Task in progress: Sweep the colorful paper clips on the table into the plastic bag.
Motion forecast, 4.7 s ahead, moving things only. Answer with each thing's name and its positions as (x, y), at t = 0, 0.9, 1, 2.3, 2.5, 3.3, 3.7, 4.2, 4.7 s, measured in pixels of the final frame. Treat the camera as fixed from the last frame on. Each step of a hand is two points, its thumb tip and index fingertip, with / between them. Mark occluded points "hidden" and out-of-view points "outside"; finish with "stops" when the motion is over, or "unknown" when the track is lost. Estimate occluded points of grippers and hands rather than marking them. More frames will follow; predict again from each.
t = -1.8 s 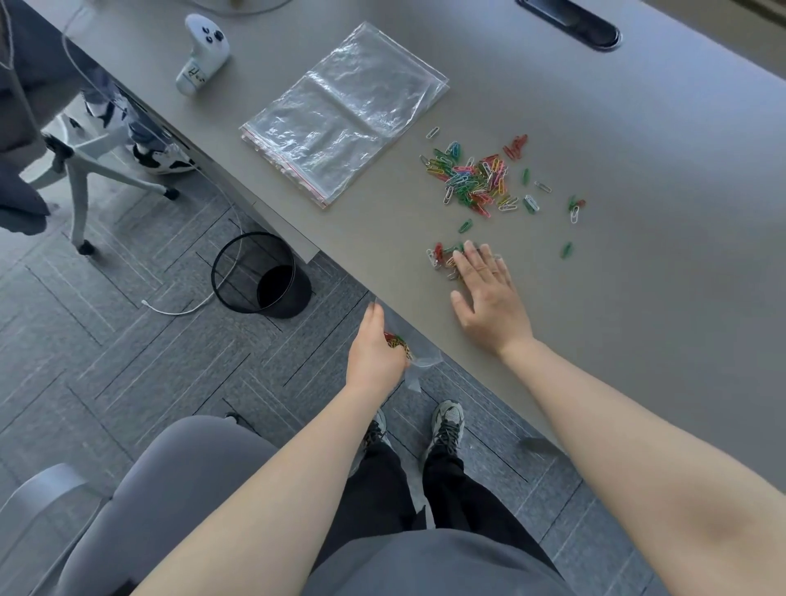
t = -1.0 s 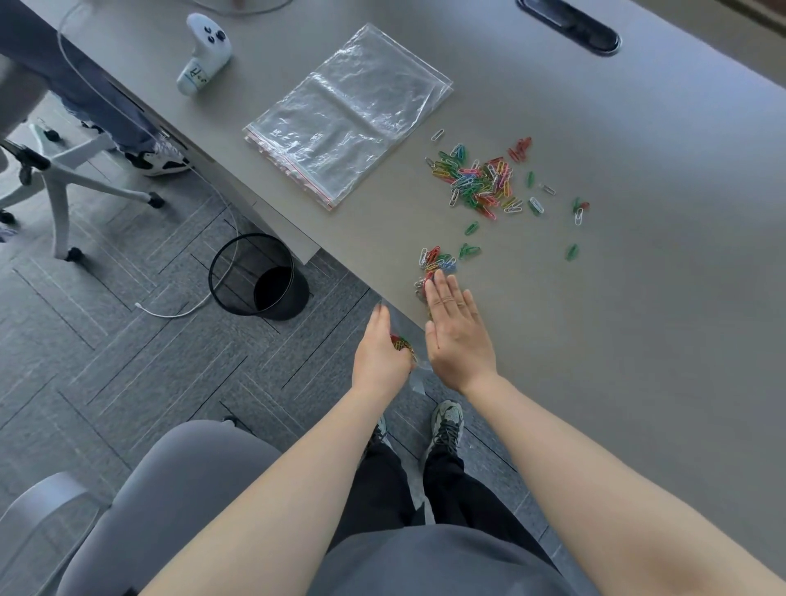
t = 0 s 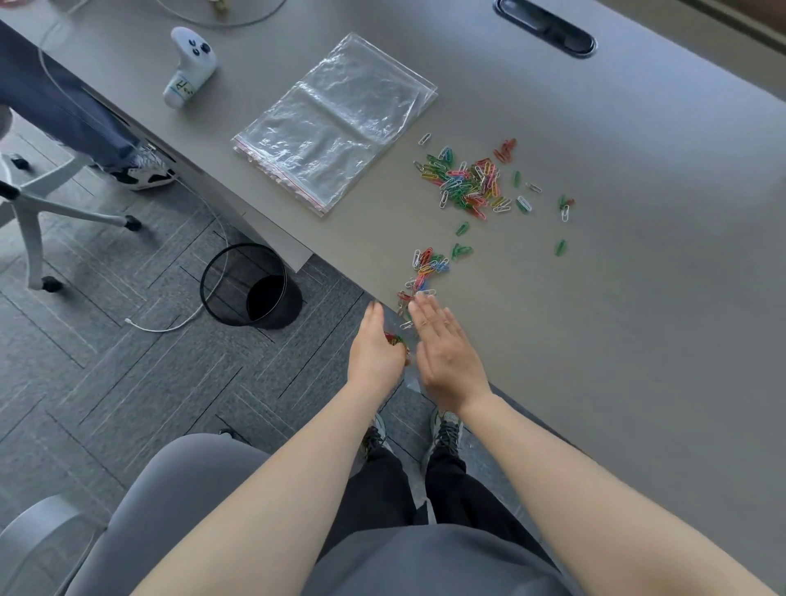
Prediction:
clear zip plastic bag: (404, 349) (392, 339) (399, 341) (379, 329) (380, 328) (389, 340) (398, 342) stops
colorful paper clips: (452, 227) (465, 192) (467, 189) stops
left hand: (395, 350)/(375, 301) (390, 339)/(367, 297) (388, 344)/(368, 296) (381, 332)/(357, 292) stops
right hand: (420, 340)/(414, 301) (404, 336)/(392, 299) (422, 315)/(416, 276) (388, 327)/(377, 291) (395, 326)/(375, 284) (414, 338)/(383, 313) (480, 268)/(491, 224) (524, 221)/(557, 187) (491, 212)/(505, 175)

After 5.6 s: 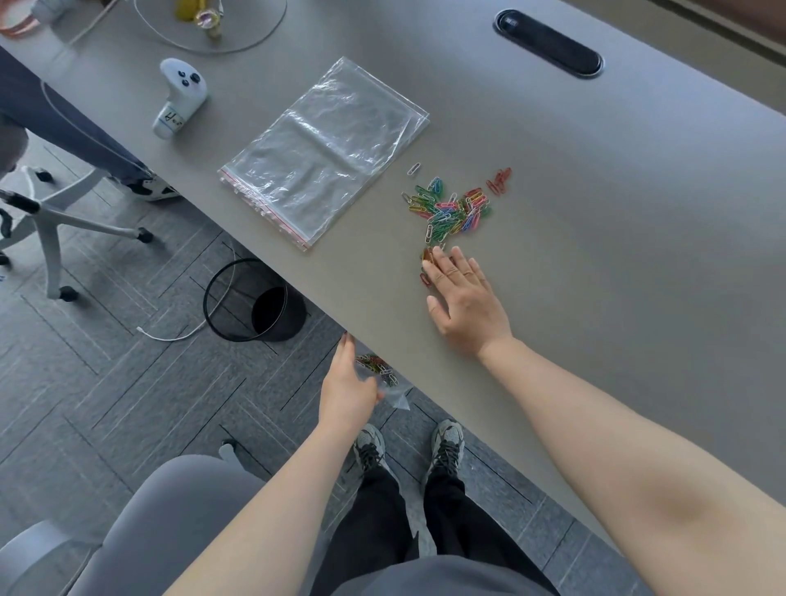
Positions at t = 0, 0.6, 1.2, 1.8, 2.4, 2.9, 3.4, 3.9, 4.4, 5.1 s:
clear zip plastic bag: (386, 377) (377, 379) (373, 381) (377, 380) (375, 379) (373, 379) (371, 376) (358, 367) (373, 375) (372, 362)
colorful paper clips: (447, 224) (423, 256) (419, 261) (381, 324) (371, 344) (373, 345) (365, 343) (437, 225) (444, 214) (445, 212)
left hand: (368, 384)/(349, 329) (360, 391)/(343, 338) (365, 397)/(348, 341) (365, 385)/(346, 335) (361, 388)/(346, 334) (364, 390)/(344, 339) (363, 386)/(342, 337) (355, 379)/(335, 335) (356, 374)/(336, 325) (357, 363)/(336, 318)
right hand: (432, 295)/(428, 261) (429, 317)/(426, 281) (391, 345)/(395, 301) (394, 323)/(369, 286) (395, 357)/(371, 318) (395, 382)/(399, 337) (391, 379)/(380, 332) (375, 387)/(355, 355) (430, 290)/(427, 245) (464, 201)/(483, 168)

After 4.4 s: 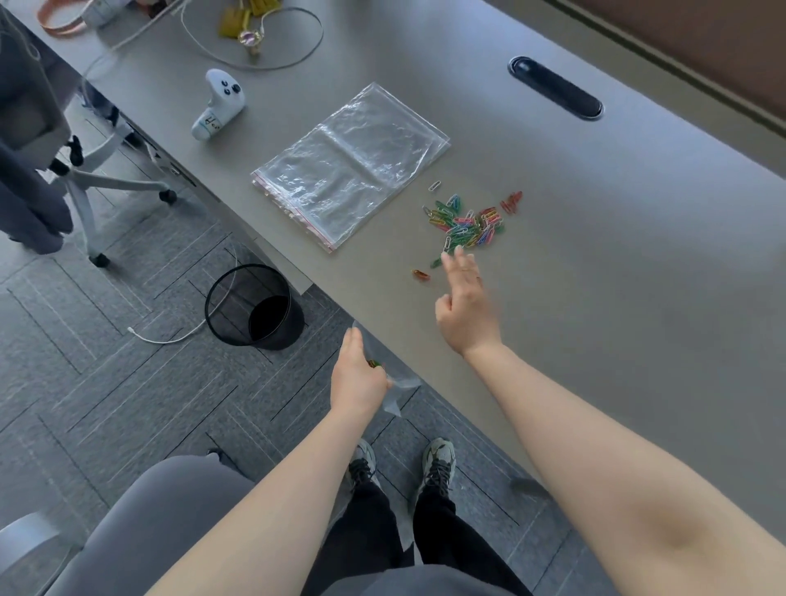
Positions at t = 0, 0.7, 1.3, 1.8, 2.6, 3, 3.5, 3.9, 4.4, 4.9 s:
colorful paper clips: (467, 225) (463, 226) (443, 243) (402, 302) (394, 315) (397, 322) (396, 322) (396, 324) (387, 319) (384, 307)
left hand: (372, 372)/(355, 325) (373, 362)/(354, 318) (375, 363)/(355, 319) (376, 376)/(355, 329) (383, 383)/(369, 334) (376, 385)/(366, 334) (386, 393)/(370, 342) (381, 389)/(368, 340) (376, 384)/(363, 337) (373, 380)/(355, 335)
right hand: (450, 294)/(448, 253) (481, 217)/(499, 189) (442, 277)/(452, 240) (415, 332)/(419, 291) (415, 347)/(413, 308) (441, 350)/(442, 311) (427, 384)/(430, 343) (413, 397)/(401, 357) (408, 357)/(398, 318) (403, 376)/(385, 338)

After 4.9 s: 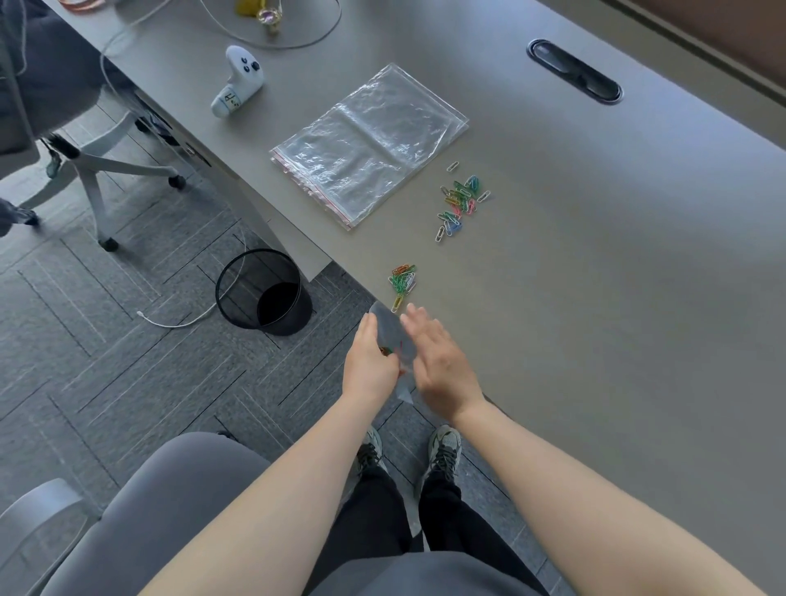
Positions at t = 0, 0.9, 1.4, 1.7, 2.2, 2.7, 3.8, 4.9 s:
clear zip plastic bag: (394, 347) (381, 332) (393, 339) (395, 337) (392, 331) (397, 331) (399, 342) (395, 343)
colorful paper clips: (403, 283) (460, 203) (460, 203) (451, 200) (446, 215) (437, 239) (417, 276) (406, 289)
left hand: (390, 356)/(372, 313) (381, 347)/(363, 300) (379, 342)/(364, 296) (383, 338)/(365, 291) (385, 334)/(366, 288) (387, 336)/(370, 289) (388, 349)/(371, 300) (386, 349)/(368, 305)
right hand: (422, 350)/(404, 314) (398, 330)/(382, 300) (441, 272)/(434, 238) (450, 216)/(455, 179) (438, 194)/(446, 164) (425, 241)/(420, 216) (429, 296)/(435, 262) (419, 341)/(420, 304)

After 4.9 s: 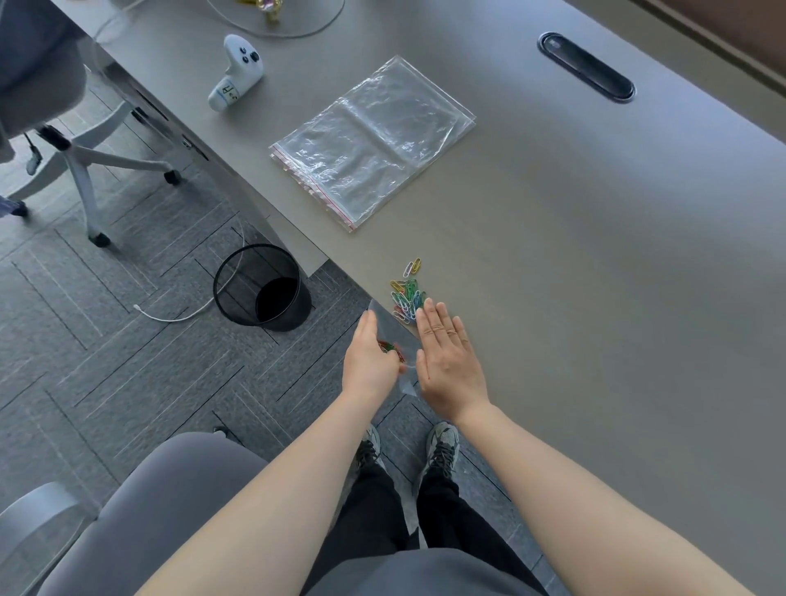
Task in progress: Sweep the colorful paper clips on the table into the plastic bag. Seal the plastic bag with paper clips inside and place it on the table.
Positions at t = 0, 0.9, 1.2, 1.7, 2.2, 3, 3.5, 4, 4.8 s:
clear zip plastic bag: (397, 348) (396, 346) (389, 344) (371, 324) (352, 336) (324, 265) (423, 138) (515, 185) (596, 205)
colorful paper clips: (409, 295) (401, 300) (393, 309) (371, 332) (349, 356) (368, 308) (397, 238) (497, 249) (568, 258)
left hand: (388, 355)/(370, 309) (381, 353)/(366, 302) (384, 350)/(366, 302) (373, 346)/(356, 305) (350, 363)/(327, 312) (281, 259)/(262, 192) (376, 55)/outside (455, 144)/(453, 77) (519, 112)/(529, 106)
right hand: (422, 348)/(424, 309) (413, 291)/(411, 252) (410, 319)/(398, 278) (385, 355)/(373, 319) (370, 375)/(365, 367) (356, 263)/(359, 274) (492, 66)/(494, 70) (599, 146)/(603, 164) (734, 163)/(741, 169)

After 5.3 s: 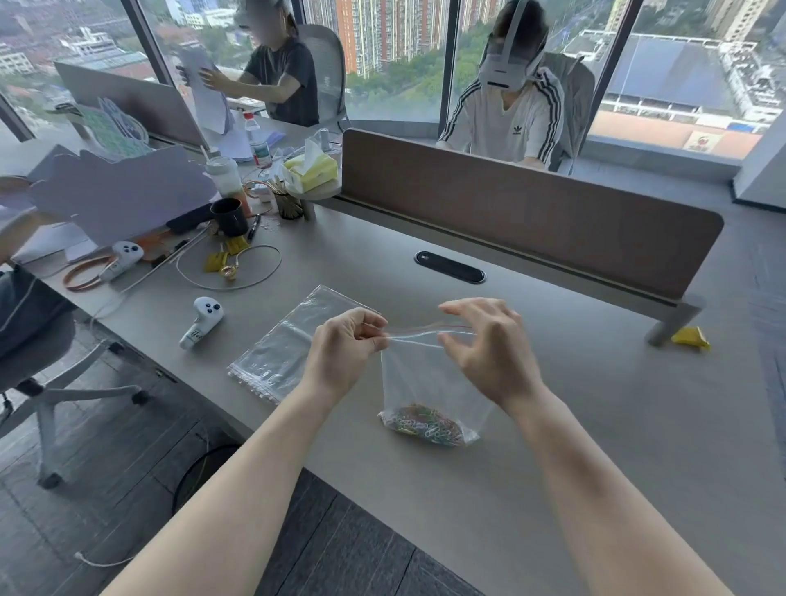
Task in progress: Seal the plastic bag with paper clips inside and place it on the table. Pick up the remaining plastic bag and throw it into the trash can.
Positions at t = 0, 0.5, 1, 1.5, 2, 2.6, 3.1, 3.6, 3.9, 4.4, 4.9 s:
clear zip plastic bag: (430, 387) (432, 392) (432, 394) (433, 397) (436, 396) (439, 392) (439, 390) (440, 386) (439, 388) (461, 387) (461, 387)
colorful paper clips: (425, 424) (425, 424) (425, 425) (424, 425) (423, 425) (422, 423) (423, 424) (422, 424) (423, 425) (441, 428) (441, 428)
left hand: (388, 343)/(386, 328) (390, 349)/(385, 341) (388, 350)/(390, 348) (389, 353)/(391, 355) (383, 351)/(386, 356) (384, 345)/(386, 350) (383, 341)/(385, 347) (386, 334)/(387, 341) (391, 328)/(392, 332) (298, 363)/(304, 362) (255, 357)/(255, 352)
right hand: (443, 337)/(444, 311) (389, 344)/(396, 344) (391, 349)/(396, 351) (398, 349)/(397, 352) (459, 353)/(457, 359) (511, 363)/(511, 368) (527, 362)/(533, 370) (524, 354)/(529, 362) (479, 335)/(479, 341) (328, 373)/(334, 378) (309, 370)/(310, 371)

